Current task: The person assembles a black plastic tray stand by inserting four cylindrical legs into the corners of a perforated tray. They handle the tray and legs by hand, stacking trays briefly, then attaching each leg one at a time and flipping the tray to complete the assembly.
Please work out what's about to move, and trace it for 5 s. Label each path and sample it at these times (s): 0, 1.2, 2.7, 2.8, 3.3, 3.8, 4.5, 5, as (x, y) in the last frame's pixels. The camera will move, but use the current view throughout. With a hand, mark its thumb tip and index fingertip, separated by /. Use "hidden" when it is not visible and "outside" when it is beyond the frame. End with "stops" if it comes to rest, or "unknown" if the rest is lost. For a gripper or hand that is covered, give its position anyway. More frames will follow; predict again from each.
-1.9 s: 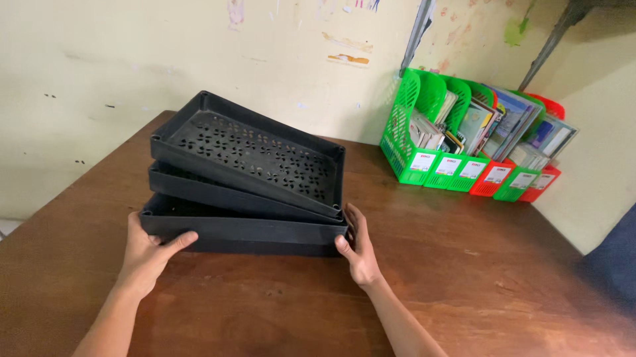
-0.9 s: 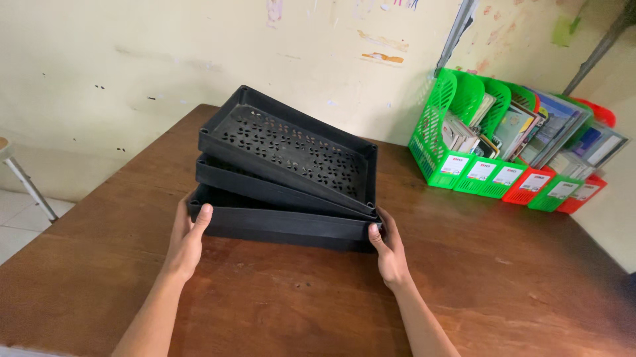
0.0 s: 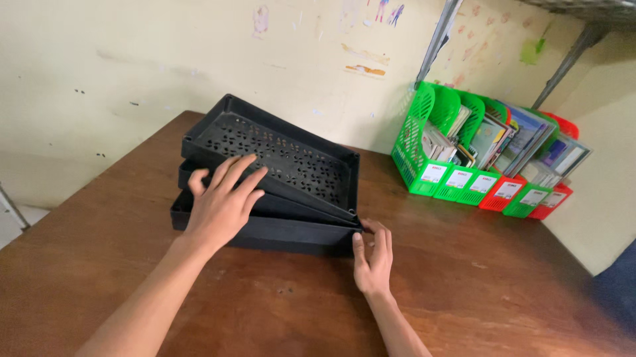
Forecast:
black perforated plastic tray: (276, 159) (283, 233) (289, 265) (289, 263) (286, 243) stops
stack of black trays holding parts: (266, 218) (266, 218) (266, 218) (266, 218) (266, 218) (266, 218) (271, 146) (289, 145)
left hand: (258, 193)/(261, 174) (261, 307)/(266, 290) (302, 311)/(288, 277) (302, 306)/(289, 275) (298, 274)/(283, 257) (282, 226)/(274, 214) (232, 173)/(183, 144) (242, 179)/(210, 154)
right hand: (358, 233)/(364, 222) (384, 317)/(403, 303) (318, 334)/(328, 301) (318, 328)/(329, 299) (311, 290)/(326, 280) (323, 233)/(328, 221) (318, 177)/(329, 164) (347, 199)/(355, 172)

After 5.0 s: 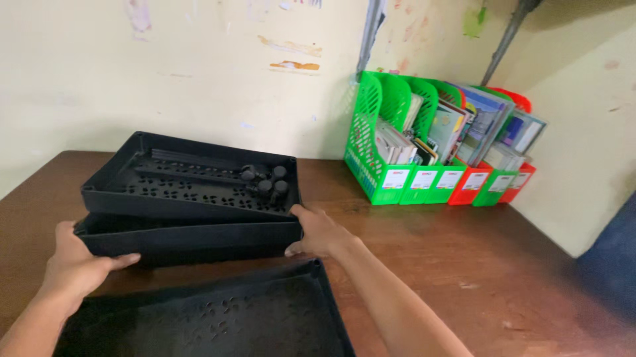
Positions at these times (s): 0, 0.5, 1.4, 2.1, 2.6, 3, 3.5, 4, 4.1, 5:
black perforated plastic tray: (204, 322) (204, 322) (204, 322) (204, 322) (204, 322) (204, 322) (204, 322) (204, 322) (204, 322) (213, 344)
stack of black trays holding parts: (194, 198) (257, 199) (385, 241) (501, 289) (530, 300) (532, 301) (552, 311) stops
left hand: (137, 255)/(80, 229) (199, 247)/(164, 227) (325, 266)/(296, 251) (439, 307)/(393, 278) (473, 320)/(426, 283) (450, 326)/(421, 278) (370, 332)/(350, 281) (203, 356)/(177, 307) outside/(160, 311) outside
right hand: (287, 255)/(292, 213) (344, 272)/(351, 240) (489, 353)/(495, 309) outside outside outside outside/(512, 325) outside/(327, 311) outside/(311, 314) outside

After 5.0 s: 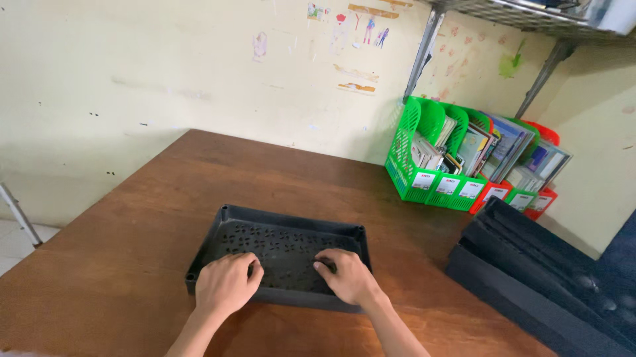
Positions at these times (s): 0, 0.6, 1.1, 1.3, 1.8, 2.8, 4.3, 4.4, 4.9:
black perforated plastic tray: (281, 258) (291, 249) (288, 245) (292, 245) (298, 219) (304, 197) (298, 224) (296, 223) (308, 201)
left hand: (257, 267)/(252, 264) (221, 242)/(213, 217) (208, 229)/(207, 222) (197, 240)/(212, 228) (217, 232)/(216, 209) (222, 216)/(217, 198) (240, 233)/(219, 218) (234, 229)/(221, 218) (243, 239)/(220, 195)
right hand: (319, 263)/(322, 255) (352, 236)/(359, 226) (372, 240)/(367, 239) (376, 256)/(369, 227) (368, 253)/(380, 219) (386, 237)/(382, 225) (373, 239)/(377, 240) (377, 238)/(376, 233) (390, 252)/(397, 221)

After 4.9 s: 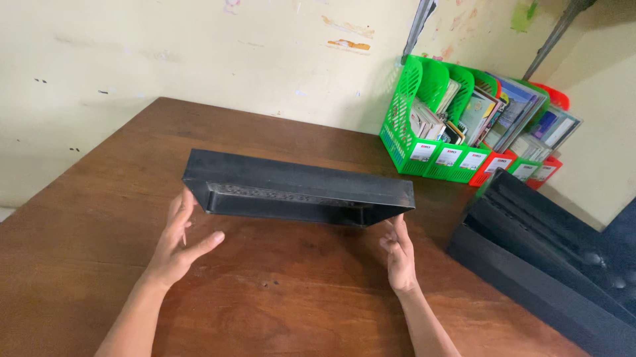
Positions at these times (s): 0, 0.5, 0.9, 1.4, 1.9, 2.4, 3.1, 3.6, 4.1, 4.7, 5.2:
black perforated plastic tray: (296, 189) (297, 191) (298, 198) (296, 200) (298, 195) (292, 221) (276, 219) stops
left hand: (219, 237)/(191, 184) (212, 227)/(191, 182) (218, 234)/(193, 181) (209, 221)/(186, 183) (161, 217)/(185, 184) (214, 221)/(212, 198) (256, 243)/(257, 220) (278, 251)/(277, 225) (388, 266)/(389, 239) (557, 252)/(547, 240) (541, 252)/(532, 237)
right hand: (390, 244)/(397, 208) (389, 240)/(399, 207) (400, 232)/(398, 210) (382, 234)/(392, 204) (378, 238)/(388, 216) (392, 229)/(374, 221) (357, 239)/(356, 224) (355, 241)/(352, 228) (435, 244)/(437, 230) (599, 270)/(594, 257) (572, 268)/(577, 246)

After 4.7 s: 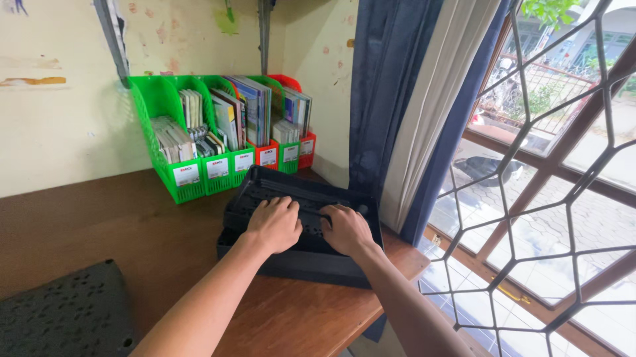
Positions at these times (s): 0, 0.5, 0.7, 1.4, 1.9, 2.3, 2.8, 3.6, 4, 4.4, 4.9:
black cylindrical leg: hidden (310, 192) (307, 196) (286, 163) (83, 213) outside outside outside outside outside outside
left hand: (298, 221)/(292, 212) (301, 220)/(295, 209) (303, 220)/(296, 221) (280, 205)/(277, 193) (105, 268)/(106, 252) outside outside outside outside outside outside
right hand: (325, 222)/(323, 211) (322, 222)/(322, 202) (323, 224)/(325, 206) (307, 195)/(308, 182) (113, 259)/(114, 241) outside outside outside outside outside outside

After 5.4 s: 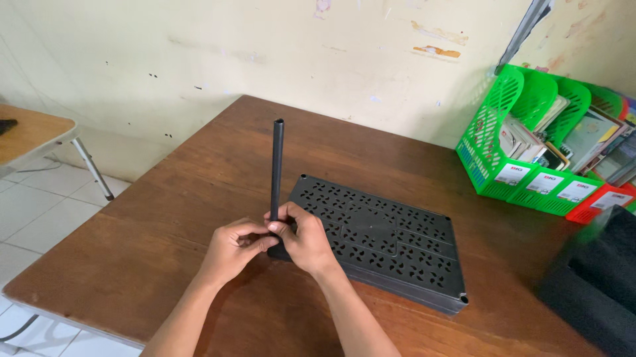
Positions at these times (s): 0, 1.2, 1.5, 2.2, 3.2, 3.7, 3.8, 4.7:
black perforated plastic tray: (370, 241) (370, 241) (370, 241) (350, 231) (392, 236) (394, 218) (386, 217) (364, 202)
black cylindrical leg: (275, 180) (275, 179) (274, 176) (258, 149) (290, 122) (297, 113) (296, 117) (290, 120)
left hand: (273, 242)/(272, 231) (274, 241)/(272, 235) (281, 256)/(275, 228) (257, 230)/(253, 205) (266, 226)/(265, 202) (265, 191)/(262, 171) (270, 191)/(265, 167) (274, 215)/(274, 208)
right hand: (272, 222)/(272, 217) (262, 232)/(284, 231) (300, 210)/(307, 214) (456, 238)/(435, 235) (539, 256)/(505, 226) (498, 236)/(501, 204) (486, 234)/(484, 209) (431, 253)/(445, 220)

